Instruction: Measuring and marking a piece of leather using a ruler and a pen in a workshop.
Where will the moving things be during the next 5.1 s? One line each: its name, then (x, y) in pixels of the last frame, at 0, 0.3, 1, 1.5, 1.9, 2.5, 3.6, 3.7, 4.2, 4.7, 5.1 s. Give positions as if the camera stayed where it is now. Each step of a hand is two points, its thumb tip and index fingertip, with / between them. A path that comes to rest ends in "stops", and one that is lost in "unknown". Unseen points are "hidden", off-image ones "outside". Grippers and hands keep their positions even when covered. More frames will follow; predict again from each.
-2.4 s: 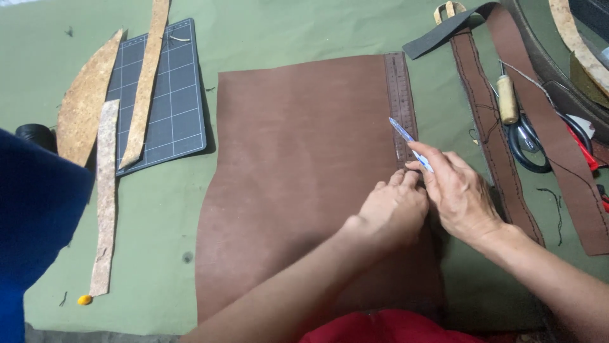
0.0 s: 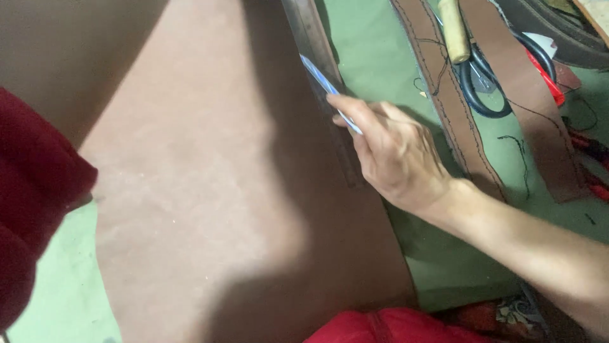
blue and white pen: (331, 93) (325, 56) (346, 54) (345, 67) (341, 71) (340, 78) (332, 66) stops
clear plastic ruler: (322, 81) (326, 59) (324, 59) (322, 57) (316, 59) (316, 59) (311, 53) stops
right hand: (362, 123)/(334, 96) (352, 91)/(328, 58) (353, 82)/(339, 57) (353, 92)/(334, 68) (351, 97)/(332, 75) (348, 105)/(329, 82) (339, 109)/(327, 79) (338, 110)/(326, 79) (339, 110)/(324, 77) (339, 110)/(327, 75) (339, 115)/(328, 80)

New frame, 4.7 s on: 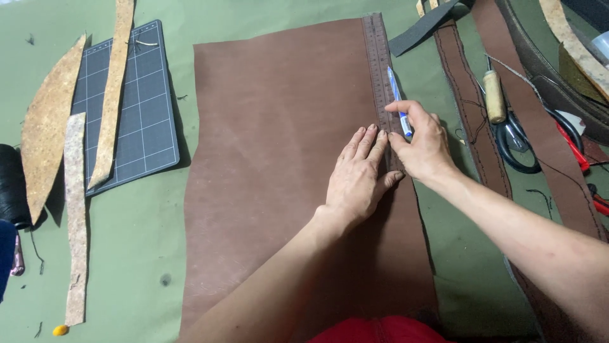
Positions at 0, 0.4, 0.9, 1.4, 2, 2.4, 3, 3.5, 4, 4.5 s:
blue and white pen: (399, 102) (398, 103) (396, 105) (394, 107) (390, 105) (386, 103) (382, 105) (384, 106) (385, 105) (387, 100)
right hand: (394, 140)/(391, 110) (393, 143)/(390, 114) (394, 143)/(390, 116) (398, 142)/(391, 120) (409, 129)/(395, 121) (408, 129)/(392, 125) (406, 129)/(389, 125) (409, 130)/(392, 125) (409, 128)/(393, 124) (409, 121)/(392, 116)

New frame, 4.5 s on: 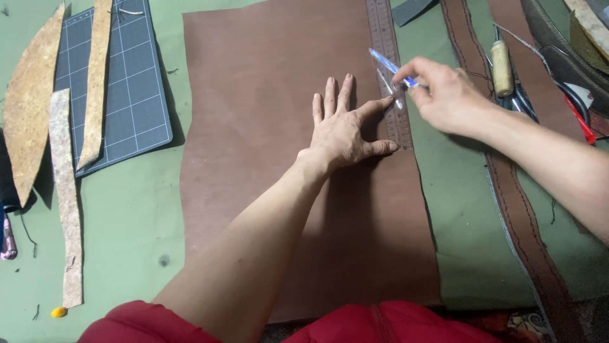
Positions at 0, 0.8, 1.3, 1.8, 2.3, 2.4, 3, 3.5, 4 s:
blue and white pen: (393, 68) (466, 96) (441, 99) (427, 79) (401, 64) (401, 64) (400, 76) (411, 133) (409, 77)
left hand: (396, 149)/(390, 98) (394, 152)/(379, 93) (393, 152)/(385, 77) (343, 78)/(378, 50) (339, 75)/(361, 71) (340, 76)/(362, 71) (340, 81)/(358, 72) stops
right hand: (416, 91)/(398, 85) (467, 96)/(462, 92) (440, 95)/(437, 97) (425, 78)/(423, 78) (401, 62)/(397, 64) (400, 61)/(396, 64) (397, 75)/(395, 82) (409, 136)/(407, 140) (409, 77)/(405, 81)

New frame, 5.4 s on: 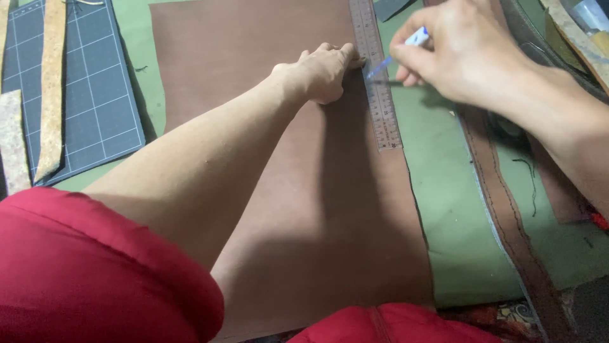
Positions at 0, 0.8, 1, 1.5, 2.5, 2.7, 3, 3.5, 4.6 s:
blue and white pen: (397, 54) (393, 60) (397, 84) (421, 164) (458, 150) (455, 158) (441, 139) (407, 93) (402, 103)
left hand: (328, 82)/(351, 68) (325, 83)/(354, 68) (324, 82)/(356, 66) (325, 83)/(354, 67) (376, 121)/(361, 59) (375, 120)/(360, 61) (373, 117)/(360, 61) (332, 83)/(359, 63) (327, 87)/(359, 64)
right hand: (395, 54)/(396, 58) (388, 57)/(389, 66) (394, 86)/(393, 88) (421, 168)/(417, 166) (462, 155)/(449, 150) (453, 163)/(439, 156) (442, 145)/(426, 139) (405, 93)/(394, 102) (394, 96)/(396, 120)

